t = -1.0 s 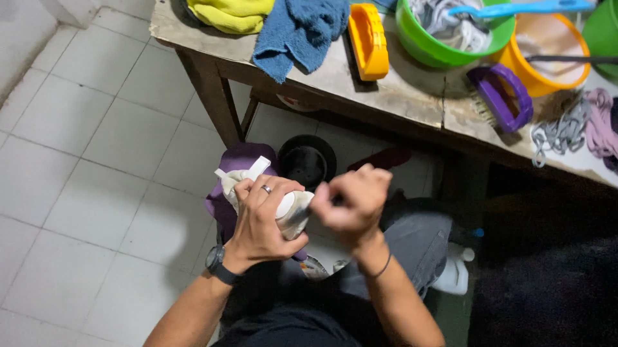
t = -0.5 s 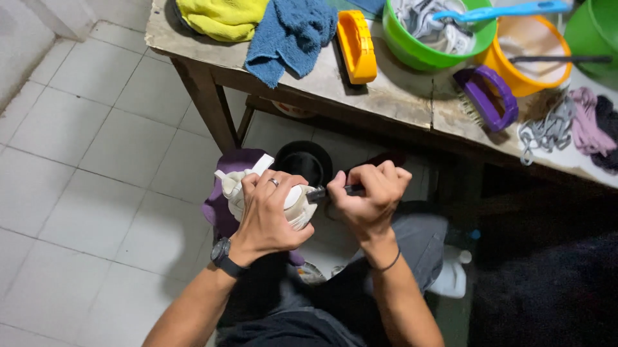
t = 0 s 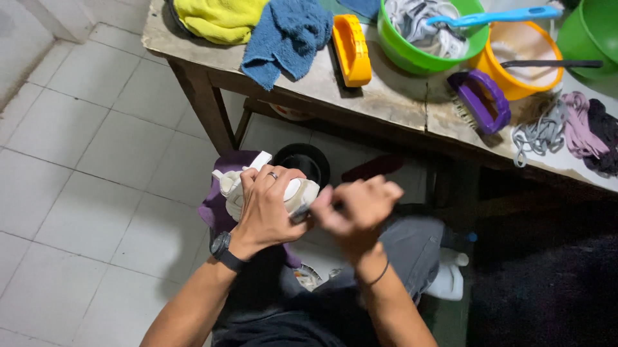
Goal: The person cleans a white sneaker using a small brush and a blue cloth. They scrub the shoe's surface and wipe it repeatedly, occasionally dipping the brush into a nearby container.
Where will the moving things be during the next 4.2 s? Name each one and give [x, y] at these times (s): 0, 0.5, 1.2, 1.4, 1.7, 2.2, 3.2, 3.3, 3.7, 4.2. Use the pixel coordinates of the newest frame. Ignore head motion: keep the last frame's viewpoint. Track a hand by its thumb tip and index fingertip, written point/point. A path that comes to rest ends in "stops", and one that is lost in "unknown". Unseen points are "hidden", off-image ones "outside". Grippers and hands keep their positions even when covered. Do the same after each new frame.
white sneaker: [274, 197] [273, 192] [269, 193] [261, 187] [255, 184] [239, 189] [206, 181] [207, 184] [221, 210] [262, 118]
small black brush: [323, 204] [317, 208] [335, 194] [310, 194] [305, 172] [438, 97] [408, 116] stops
blue terry cloth: [286, 39] [286, 39] [286, 39] [286, 39] [286, 39] [286, 39] [227, 197] [232, 192] [251, 194] outside
left hand: [313, 220]/[304, 180] [313, 218]/[302, 177] [306, 217]/[294, 178] [293, 212]/[282, 171] [277, 207]/[270, 167] [252, 223]/[252, 171] [255, 224]/[240, 191] [254, 223]/[240, 194] [251, 239]/[243, 196] [269, 170]/[312, 147]
right hand: [332, 188]/[336, 206] [321, 192]/[328, 209] [329, 177]/[333, 193] [310, 177]/[316, 194] [306, 157]/[312, 173] [447, 105]/[442, 102] [214, 196]/[216, 189] [224, 186]/[226, 184] [243, 179]/[245, 176] outside

